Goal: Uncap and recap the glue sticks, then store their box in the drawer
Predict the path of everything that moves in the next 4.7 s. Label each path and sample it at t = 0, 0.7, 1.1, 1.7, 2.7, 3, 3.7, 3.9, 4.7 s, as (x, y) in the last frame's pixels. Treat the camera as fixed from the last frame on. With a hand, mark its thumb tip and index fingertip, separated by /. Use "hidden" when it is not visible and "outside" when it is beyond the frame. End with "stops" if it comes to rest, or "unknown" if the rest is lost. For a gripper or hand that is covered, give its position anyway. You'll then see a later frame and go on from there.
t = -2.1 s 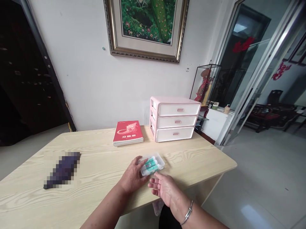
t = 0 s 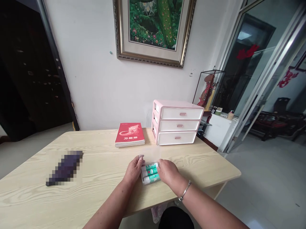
clear plastic box: (151, 173) (148, 174) (148, 176) (148, 176) (148, 176) (148, 176) (148, 176) (148, 176) (157, 173)
green and white glue stick: (150, 167) (149, 165) (151, 165) (125, 154) (129, 153) stops
green and white glue stick: (151, 172) (149, 173) (150, 174) (147, 172) (144, 171) (128, 161) (128, 159) (126, 159) (124, 155)
green and white glue stick: (152, 179) (149, 179) (149, 179) (149, 179) (149, 179) (149, 179) (150, 176) (144, 167) (130, 167)
left hand: (143, 156)/(144, 157) (143, 158)/(146, 157) (135, 164)/(135, 156) (123, 158)/(124, 154) (143, 176)/(145, 170) (127, 166)/(128, 165) (127, 163)/(128, 158) (125, 163)/(127, 159) (125, 161)/(126, 158)
right hand: (159, 167)/(158, 166) (153, 166)/(151, 162) (159, 161)/(156, 160) (155, 166)/(151, 167) (148, 173)/(143, 167) (154, 179)/(153, 177) (154, 178)/(152, 174) (147, 170)/(144, 167) (137, 178)/(136, 173)

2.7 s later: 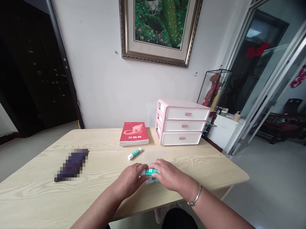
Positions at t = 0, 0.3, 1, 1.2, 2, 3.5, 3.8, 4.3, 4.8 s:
clear plastic box: (153, 177) (153, 177) (153, 177) (153, 177) (163, 173) (179, 160) stops
green and white glue stick: (135, 153) (135, 153) (135, 153) (135, 153) (135, 153) (137, 150) (136, 145) (131, 144) (135, 151)
green and white glue stick: (150, 171) (134, 161) (134, 158) (132, 158) (130, 154) stops
green and white glue stick: (154, 179) (154, 179) (155, 177) (148, 167) (133, 167) (134, 157) stops
left hand: (148, 176)/(150, 170) (132, 165)/(133, 164) (132, 162)/(133, 157) (130, 162)/(132, 158) (129, 160)/(131, 157) (134, 163)/(133, 157) (134, 152)/(134, 150) (136, 148)/(137, 148) (135, 158)/(136, 156)
right hand: (153, 173)/(148, 167) (159, 179)/(157, 177) (159, 179)/(157, 174) (153, 170)/(150, 167) (142, 177)/(141, 172) (140, 152)/(137, 149) (137, 147)/(136, 143) (138, 145)/(135, 146) (138, 147)/(137, 151)

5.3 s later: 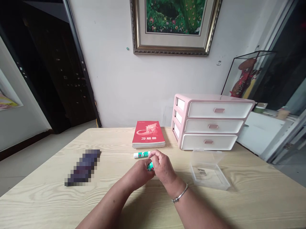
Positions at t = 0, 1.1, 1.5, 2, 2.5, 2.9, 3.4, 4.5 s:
green and white glue stick: (150, 166) (154, 155) (152, 159) stops
green and white glue stick: (142, 155) (142, 155) (145, 149) (142, 150) (133, 146) (151, 155) (154, 162) (146, 153)
white glue stick cap: hidden hidden hidden hidden hidden hidden (158, 158) (168, 156)
left hand: (155, 173)/(154, 171) (147, 156)/(149, 152) (139, 151)/(141, 150) (137, 154)/(136, 154) (136, 142)/(136, 141) (153, 162)/(153, 157) (159, 168)/(152, 170) (144, 156)/(146, 151)
right hand: (155, 157)/(149, 158) (162, 156)/(161, 152) (164, 151)/(163, 150) (162, 152)/(159, 150) (156, 151)/(153, 151) (155, 149)/(153, 156) (158, 154)/(153, 155) (169, 159)/(167, 154)

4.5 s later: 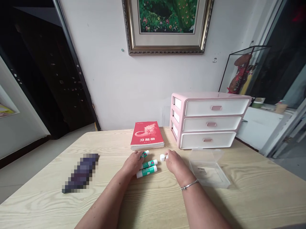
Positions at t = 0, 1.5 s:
left hand: (142, 157)/(145, 152) (136, 179)/(136, 180)
right hand: (169, 159)/(166, 155) (151, 176)/(150, 174)

